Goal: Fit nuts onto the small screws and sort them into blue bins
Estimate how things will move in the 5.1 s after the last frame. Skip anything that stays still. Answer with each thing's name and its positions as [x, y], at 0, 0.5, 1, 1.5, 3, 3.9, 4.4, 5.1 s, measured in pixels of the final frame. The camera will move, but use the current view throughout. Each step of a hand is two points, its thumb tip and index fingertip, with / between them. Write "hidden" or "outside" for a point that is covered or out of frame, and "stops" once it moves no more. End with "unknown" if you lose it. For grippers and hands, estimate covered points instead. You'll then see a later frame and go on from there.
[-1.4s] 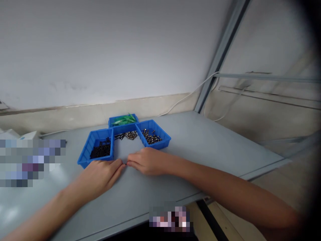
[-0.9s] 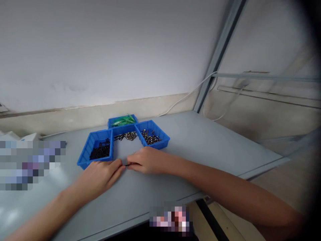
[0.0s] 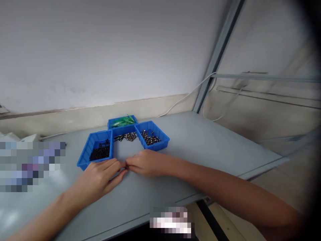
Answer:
left hand: [123, 173]/[124, 170] [120, 172]/[116, 175] [120, 172]/[117, 175] [122, 171]/[120, 171] stops

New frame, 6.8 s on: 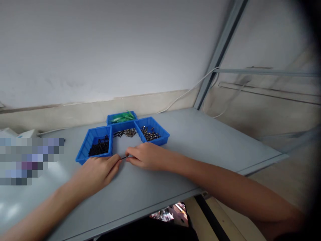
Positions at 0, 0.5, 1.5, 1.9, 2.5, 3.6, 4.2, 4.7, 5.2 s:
left hand: [118, 163]/[117, 167] [120, 164]/[116, 167] [119, 162]/[116, 167] [120, 163]/[119, 163] [121, 167]/[121, 166] [121, 165]/[117, 168] [123, 170]/[124, 169] [123, 170]/[122, 170] [121, 167]/[117, 171]
right hand: [128, 161]/[131, 158] [128, 159]/[131, 158] [127, 160]/[131, 159] [127, 161]/[131, 161] [127, 163]/[129, 163] [129, 160]/[130, 160] [129, 166]/[130, 166] [129, 165]/[131, 165] [127, 165]/[130, 164]

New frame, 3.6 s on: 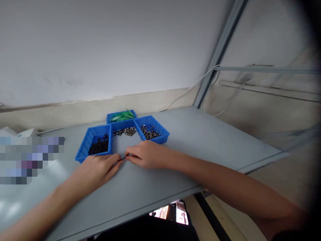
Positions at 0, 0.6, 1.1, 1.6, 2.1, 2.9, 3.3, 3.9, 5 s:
left hand: [121, 163]/[117, 166] [122, 169]/[123, 167] [123, 168]/[122, 168] [121, 165]/[117, 169] [120, 163]/[117, 165] [117, 161]/[117, 163] [120, 161]/[121, 165] [123, 166]/[121, 166] [120, 168]/[114, 175]
right hand: [128, 159]/[130, 159] [128, 164]/[130, 165] [129, 163]/[131, 164] [126, 163]/[129, 162] [129, 159]/[131, 159] [127, 160]/[130, 159] [125, 163]/[127, 161] [127, 161]/[129, 164] [125, 140]/[123, 140]

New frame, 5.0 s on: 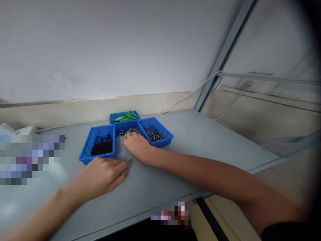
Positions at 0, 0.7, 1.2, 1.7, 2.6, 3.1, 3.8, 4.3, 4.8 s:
left hand: [126, 171]/[118, 177] [125, 171]/[118, 177] [127, 169]/[125, 170] [125, 165]/[122, 168] [125, 167]/[124, 168] [124, 165]/[123, 168] [127, 168]/[126, 166] [127, 167]/[124, 166] [125, 168]/[123, 168]
right hand: [128, 142]/[126, 142] [137, 158]/[129, 161] [135, 165]/[121, 157] [131, 163]/[131, 167] [133, 167]/[129, 165] [132, 161]/[136, 168] [132, 164]/[134, 169] [133, 166]/[135, 169] [133, 167]/[135, 170]

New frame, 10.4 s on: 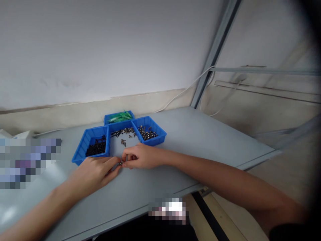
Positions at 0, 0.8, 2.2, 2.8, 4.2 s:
left hand: [119, 167]/[118, 168] [119, 168]/[117, 169] [120, 168]/[118, 168] [119, 166]/[119, 164] [119, 160]/[123, 157]
right hand: [124, 167]/[125, 165] [123, 167]/[125, 166] [124, 165]/[125, 165] [125, 164]/[128, 164] [121, 155]/[128, 164]

